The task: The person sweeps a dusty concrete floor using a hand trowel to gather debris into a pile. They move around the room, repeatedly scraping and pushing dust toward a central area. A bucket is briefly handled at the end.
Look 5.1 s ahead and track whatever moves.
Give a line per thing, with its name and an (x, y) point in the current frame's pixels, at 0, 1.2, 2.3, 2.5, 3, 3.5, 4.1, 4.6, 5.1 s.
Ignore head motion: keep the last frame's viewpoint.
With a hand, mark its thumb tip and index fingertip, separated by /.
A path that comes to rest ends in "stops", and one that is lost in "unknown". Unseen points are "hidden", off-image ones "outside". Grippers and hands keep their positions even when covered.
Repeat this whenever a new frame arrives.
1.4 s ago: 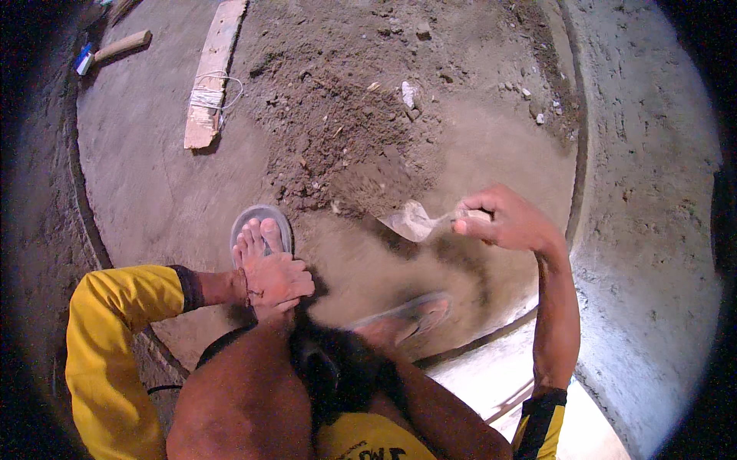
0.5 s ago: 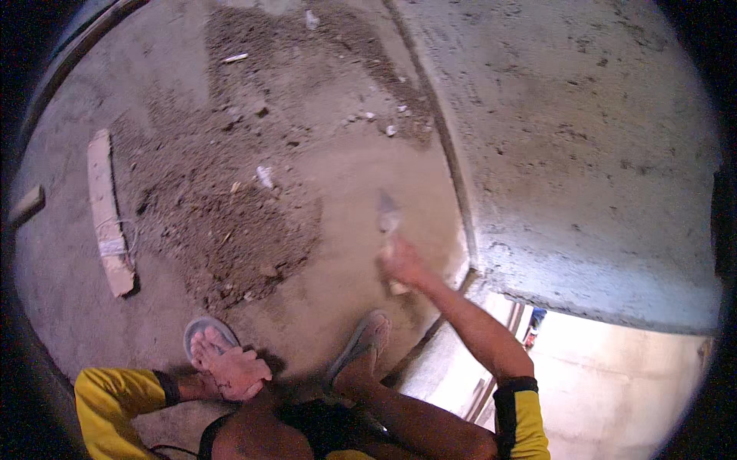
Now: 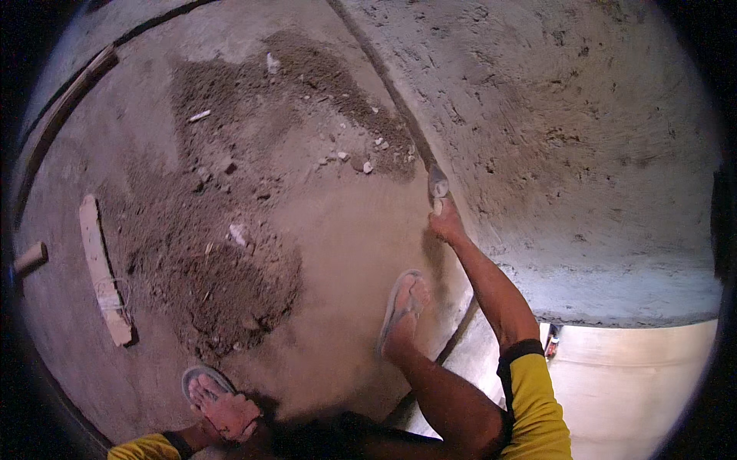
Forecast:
metal hand trowel: (439, 187) (423, 131) (422, 158) (374, 166) (410, 131) (283, 189) (304, 195) (369, 144) (389, 157)
left hand: (251, 427)/(252, 414) (222, 410)/(212, 395) (366, 337)/(364, 322) (369, 335)/(366, 320) (361, 341)/(360, 324) (363, 333)/(359, 311) (357, 338)/(358, 316) (367, 331)/(364, 305) (360, 341)/(358, 318)
right hand: (427, 211)/(437, 200) (412, 155)/(414, 149) (409, 174)/(404, 173) (362, 189)/(360, 192) (386, 147)/(386, 145) (306, 224)/(296, 213) (304, 234)/(301, 228) (344, 166)/(342, 168) (379, 185)/(375, 178)

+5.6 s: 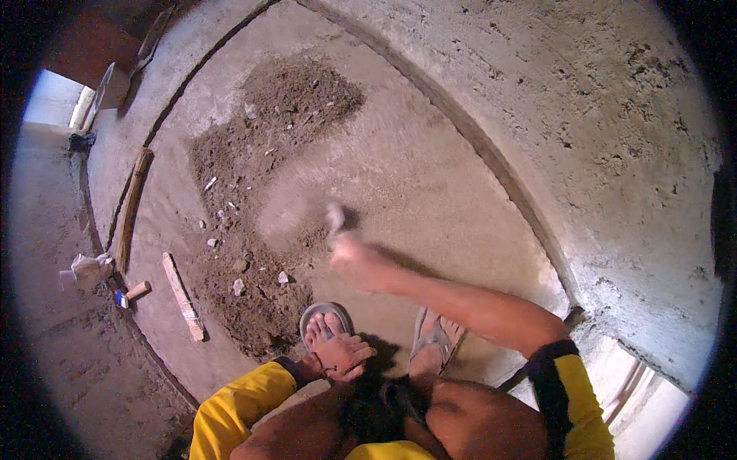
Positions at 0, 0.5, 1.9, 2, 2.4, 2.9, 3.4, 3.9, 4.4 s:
metal hand trowel: (335, 220) (408, 151) (409, 207) (417, 229) (341, 224) (425, 180) (451, 131) (403, 161) (431, 181)
left hand: (362, 369)/(371, 347) (365, 369)/(371, 340) (367, 364)/(371, 343) (368, 367)/(375, 346) (366, 373)/(376, 352) (357, 369)/(366, 346) (345, 336)/(356, 318) (371, 296)/(374, 281) (384, 293)/(386, 283)
right hand: (333, 260)/(337, 255) (384, 183)/(387, 180) (387, 252)/(393, 240) (385, 275)/(392, 259) (340, 277)/(349, 257) (392, 224)/(404, 206) (428, 154)/(425, 157) (405, 199)/(404, 189) (414, 219)/(417, 212)

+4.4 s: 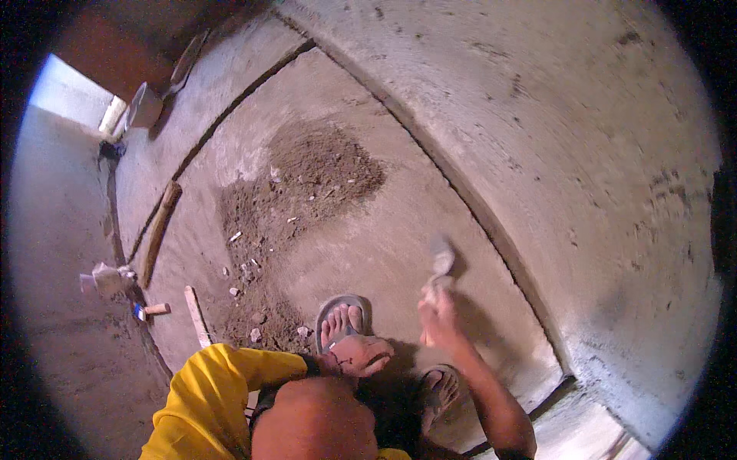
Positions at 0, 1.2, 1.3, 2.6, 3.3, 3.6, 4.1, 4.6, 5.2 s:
metal hand trowel: (442, 263) (298, 198) (292, 208) (260, 143) (319, 85) (305, 142) (305, 144) (312, 91) (301, 107)
left hand: (384, 361)/(388, 351) (386, 344)/(376, 317) (386, 343)/(376, 316) (369, 322)/(361, 310) (366, 319)/(368, 309) (346, 314)/(350, 305) (347, 311)/(353, 304) (368, 326)/(374, 318) (370, 323)/(374, 314)
right hand: (421, 301)/(426, 289) (311, 218)/(315, 209) (303, 233)/(307, 223) (278, 156)/(284, 152) (329, 93)/(341, 90) (321, 140)/(329, 131) (322, 144)/(328, 132) (327, 112)/(336, 110) (307, 123)/(317, 121)

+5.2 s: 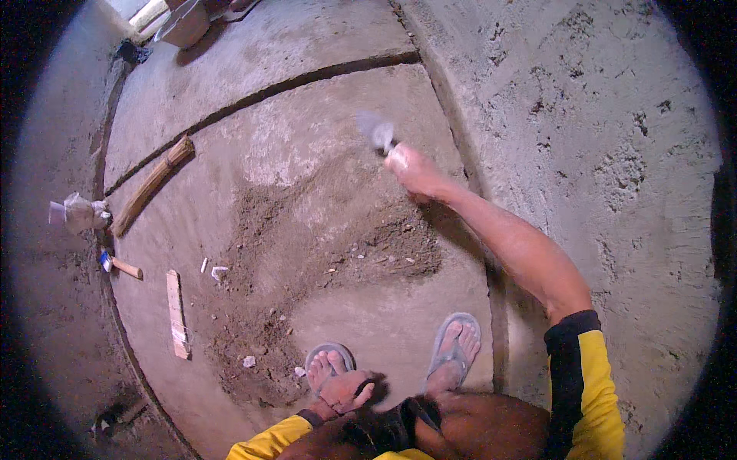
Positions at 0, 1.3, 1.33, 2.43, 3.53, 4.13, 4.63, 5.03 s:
metal hand trowel: (382, 137) (383, 168) (379, 170) (387, 139) (352, 147) (256, 318) (362, 230) (275, 315)
right hand: (384, 162)/(391, 160) (392, 181)/(399, 181) (393, 181)/(399, 181) (381, 163)/(391, 160) (353, 178)/(360, 172) (294, 338)/(291, 325) (372, 272)/(376, 256) (319, 348)/(313, 327)

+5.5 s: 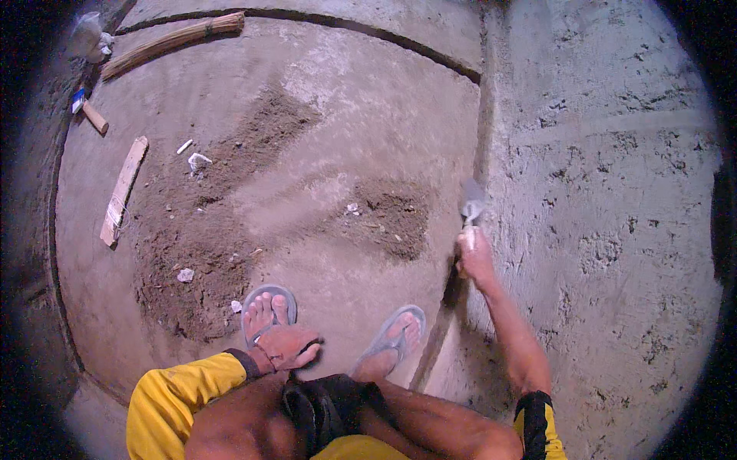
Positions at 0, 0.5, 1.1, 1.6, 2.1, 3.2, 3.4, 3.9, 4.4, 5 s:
metal hand trowel: (472, 207) (261, 240) (409, 192) (359, 164) (346, 179) (458, 213) (451, 249) (259, 251) (370, 217) (357, 173)
right hand: (458, 238)/(462, 235) (283, 284)/(291, 269) (396, 222)/(402, 219) (363, 207)/(371, 201) (339, 219)/(347, 209) (435, 250)/(440, 244) (430, 284)/(433, 280) (282, 291)/(291, 281) (359, 255)/(364, 248) (339, 212)/(346, 212)

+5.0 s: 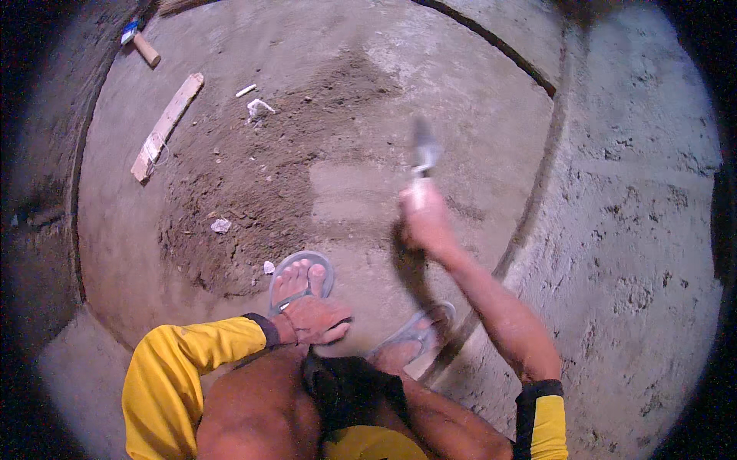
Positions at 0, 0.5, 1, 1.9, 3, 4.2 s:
metal hand trowel: (425, 156) (526, 192) (376, 184) (503, 213) (383, 255) (398, 225)
right hand: (400, 192)/(405, 194) (497, 205)/(495, 210) (380, 236)/(384, 225) (468, 240)/(467, 240) (370, 303)/(374, 304) (380, 266)/(385, 265)

